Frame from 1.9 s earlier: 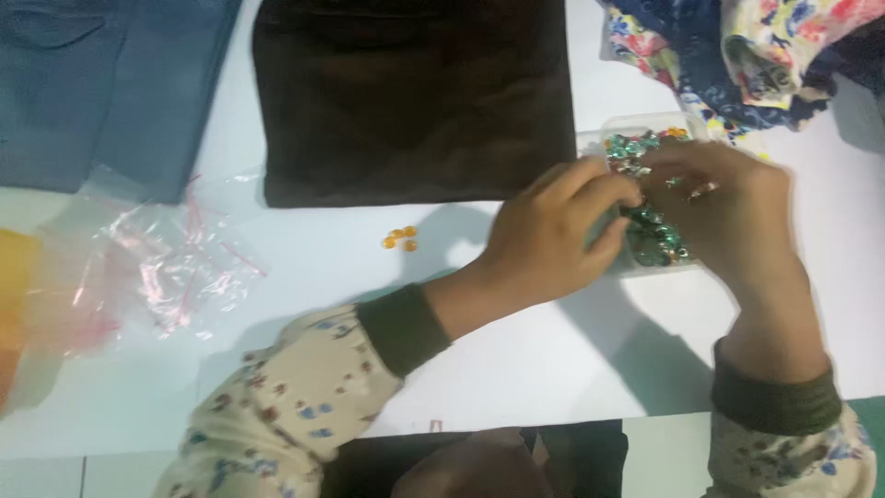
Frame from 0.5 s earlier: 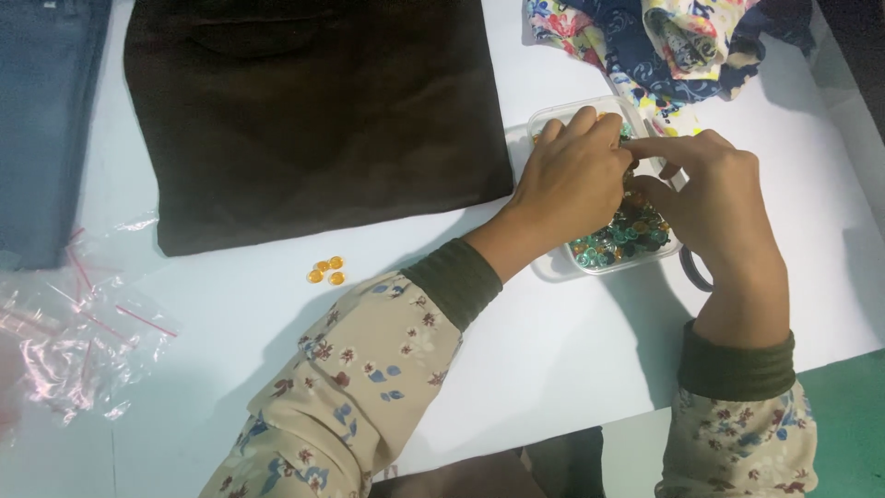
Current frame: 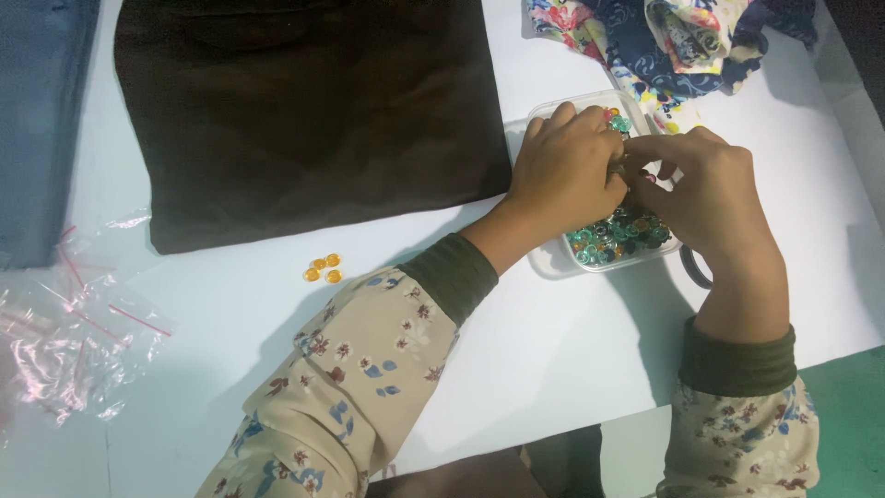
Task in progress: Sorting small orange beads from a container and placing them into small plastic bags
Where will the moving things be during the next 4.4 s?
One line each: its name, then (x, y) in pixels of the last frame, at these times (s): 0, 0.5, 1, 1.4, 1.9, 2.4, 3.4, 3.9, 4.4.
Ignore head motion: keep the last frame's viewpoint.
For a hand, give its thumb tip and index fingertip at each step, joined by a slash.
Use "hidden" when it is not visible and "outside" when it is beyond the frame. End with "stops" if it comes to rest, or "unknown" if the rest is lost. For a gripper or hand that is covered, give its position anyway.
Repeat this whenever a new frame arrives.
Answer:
orange bead: hidden hidden hidden hidden hidden (634, 182) (302, 294) hidden hidden
orange bead: hidden hidden hidden hidden hidden (657, 131) (320, 292) hidden hidden
left hand: (614, 175)/(610, 164) (621, 149)/(630, 146) (609, 166)/(619, 160) (610, 165)/(621, 169) (626, 189)/(620, 189) (628, 191)/(621, 177) (297, 307)/(290, 296) (319, 287)/(313, 279) (563, 144)/(579, 147)
right hand: (646, 183)/(619, 162) (658, 159)/(649, 148) (631, 186)/(632, 173) (651, 171)/(650, 161) (656, 159)/(660, 154) (665, 141)/(669, 128) (318, 296)/(310, 295) (359, 254)/(359, 250) (609, 136)/(598, 124)

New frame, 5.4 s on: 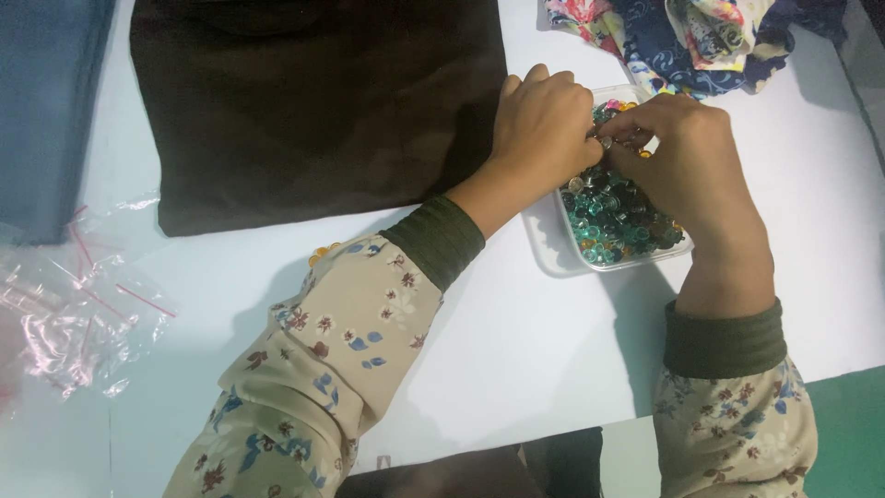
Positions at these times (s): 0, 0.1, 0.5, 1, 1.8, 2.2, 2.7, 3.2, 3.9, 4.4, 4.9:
small clear zip bag: hidden hidden hidden hidden hidden hidden hidden hidden hidden (40, 367) outside
orange bead: hidden hidden (562, 120) hidden hidden (329, 291) (327, 292) (330, 290) stops
orange bead: hidden hidden (619, 92) hidden hidden (336, 289) stops
left hand: (591, 141)/(579, 134) (593, 139)/(585, 148) (544, 121)/(545, 115) (296, 284)/(293, 287) (302, 309)/(294, 296) (301, 308)/(285, 296) (297, 308)/(282, 294) (146, 322)/(107, 327) (3, 430)/outside (38, 390)/(16, 381) outside
right hand: (613, 156)/(601, 133) (620, 146)/(608, 127) (620, 90)/(619, 87) (350, 301)/(340, 288) (337, 294)/(318, 284) (335, 295)/(315, 286) (332, 293)/(327, 273) (217, 356)/(199, 351) (38, 397)/outside (67, 374)/(11, 355) outside

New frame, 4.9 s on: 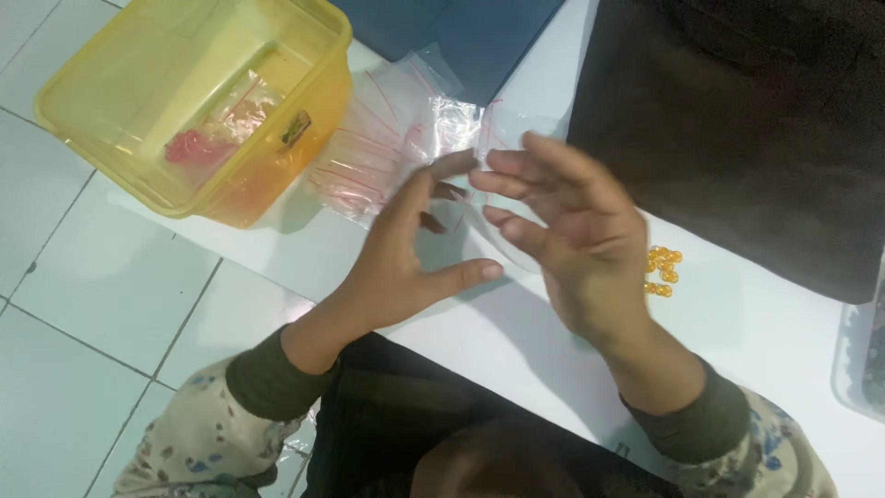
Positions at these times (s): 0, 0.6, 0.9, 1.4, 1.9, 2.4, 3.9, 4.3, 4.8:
small clear zip bag: (506, 208) (698, 159) (673, 205) (658, 251) (671, 223) (672, 211) (655, 227) (657, 228) (674, 250)
left hand: (497, 271)/(469, 159) (698, 133)/(701, 132) (696, 195)/(660, 190) (700, 280)/(644, 222) (690, 256)/(697, 185) (683, 254)/(712, 201) (661, 264)/(696, 210) (663, 265)/(697, 212) (669, 285)/(704, 237)
right hand: (502, 228)/(529, 142) (683, 196)/(736, 133) (720, 192)/(750, 168) (673, 251)/(674, 230) (678, 232)/(689, 226) (689, 235)/(704, 213) (683, 288)/(680, 293) (671, 294)/(672, 298) (712, 262)/(723, 245)

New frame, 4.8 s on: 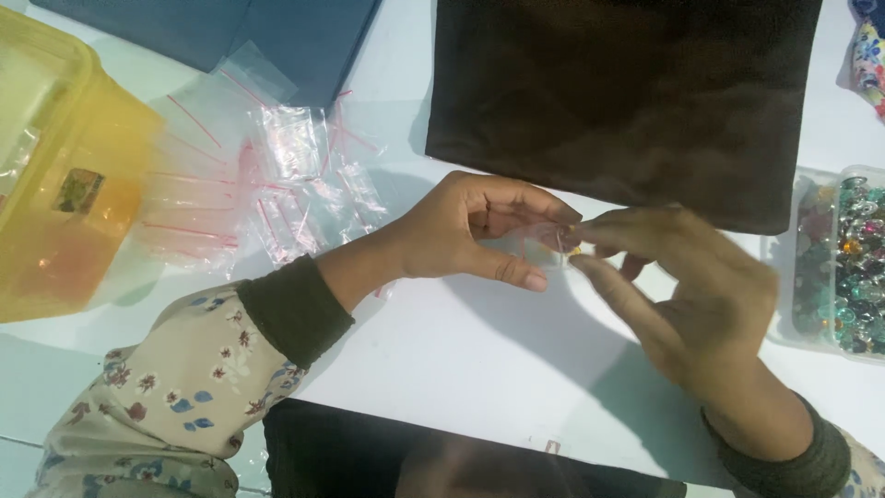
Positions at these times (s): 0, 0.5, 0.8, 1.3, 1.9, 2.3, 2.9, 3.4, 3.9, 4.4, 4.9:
small clear zip bag: (542, 245) (533, 232) (531, 230) (544, 253) (530, 225) (531, 225) (538, 230) (537, 228) (550, 246) (534, 220) (533, 221)
left hand: (540, 288)/(574, 221) (536, 275)/(567, 204) (535, 274)/(563, 206) (554, 299)/(585, 233) (535, 271)/(563, 196) (537, 271)/(564, 195) (541, 275)/(572, 204) (541, 273)/(569, 202) (551, 289)/(583, 223) (540, 263)/(567, 192) (540, 262)/(566, 192)
right hand: (575, 257)/(584, 235) (573, 266)/(586, 253) (588, 259)/(589, 250) (565, 272)/(593, 254) (586, 237)/(574, 218) (593, 219)/(592, 205) (597, 221)/(608, 209) (571, 240)/(578, 225) (579, 256)/(631, 246) (584, 231)/(577, 217) (576, 234)/(565, 216)

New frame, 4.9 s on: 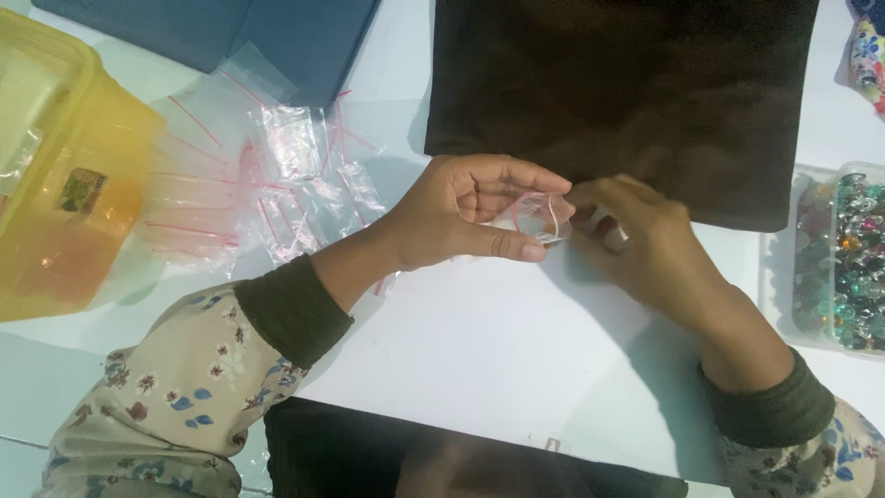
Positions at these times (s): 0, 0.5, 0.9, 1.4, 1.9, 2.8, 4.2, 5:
small clear zip bag: (531, 219) (541, 234) (520, 210) (519, 207) (542, 244) (522, 212) (547, 231) (376, 249)
left hand: (538, 259)/(564, 189) (550, 275)/(578, 204) (536, 244)/(556, 176) (532, 239)/(554, 171) (556, 287)/(583, 217) (536, 232)/(562, 168) (549, 213)/(567, 204) (313, 212)/(334, 208)
right hand: (575, 232)/(564, 214) (581, 259)/(614, 212) (573, 229)/(573, 220) (565, 242)/(552, 241) (570, 265)/(600, 224) (579, 232)/(571, 221) (582, 214)/(604, 174) (391, 201)/(395, 202)

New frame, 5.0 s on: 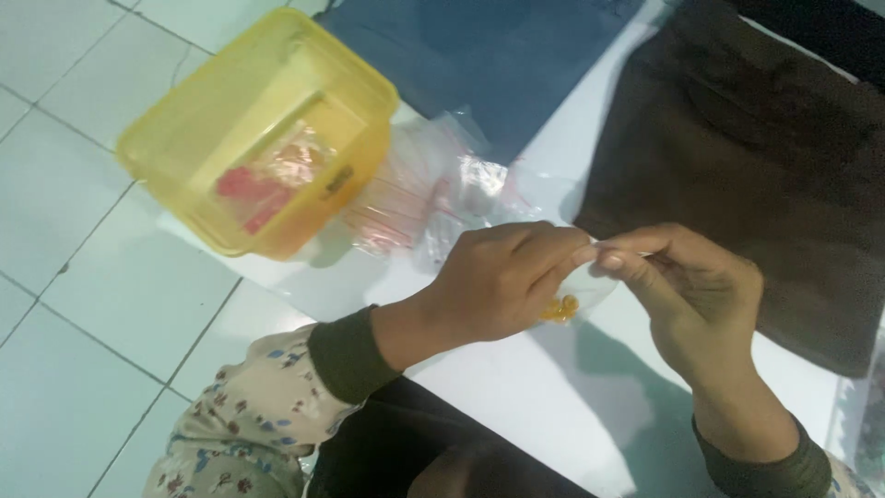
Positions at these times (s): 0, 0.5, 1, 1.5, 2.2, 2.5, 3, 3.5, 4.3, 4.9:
small clear zip bag: (575, 285) (309, 153) (224, 91) (295, 163) (313, 179) (314, 160) (314, 160) hidden hidden hidden
left hand: (572, 250)/(579, 250) (223, 117)/(280, 116) (169, 70)/(167, 53) (251, 157)/(258, 124) (266, 169)/(268, 168) (250, 140)/(248, 113) (639, 313)/(642, 320) outside outside outside
right hand: (603, 256)/(606, 257) (327, 162)/(335, 147) (251, 91)/(258, 75) (323, 156)/(318, 151) (307, 171)/(327, 164) (326, 114)/(329, 108) (694, 304)/(703, 294) outside outside outside

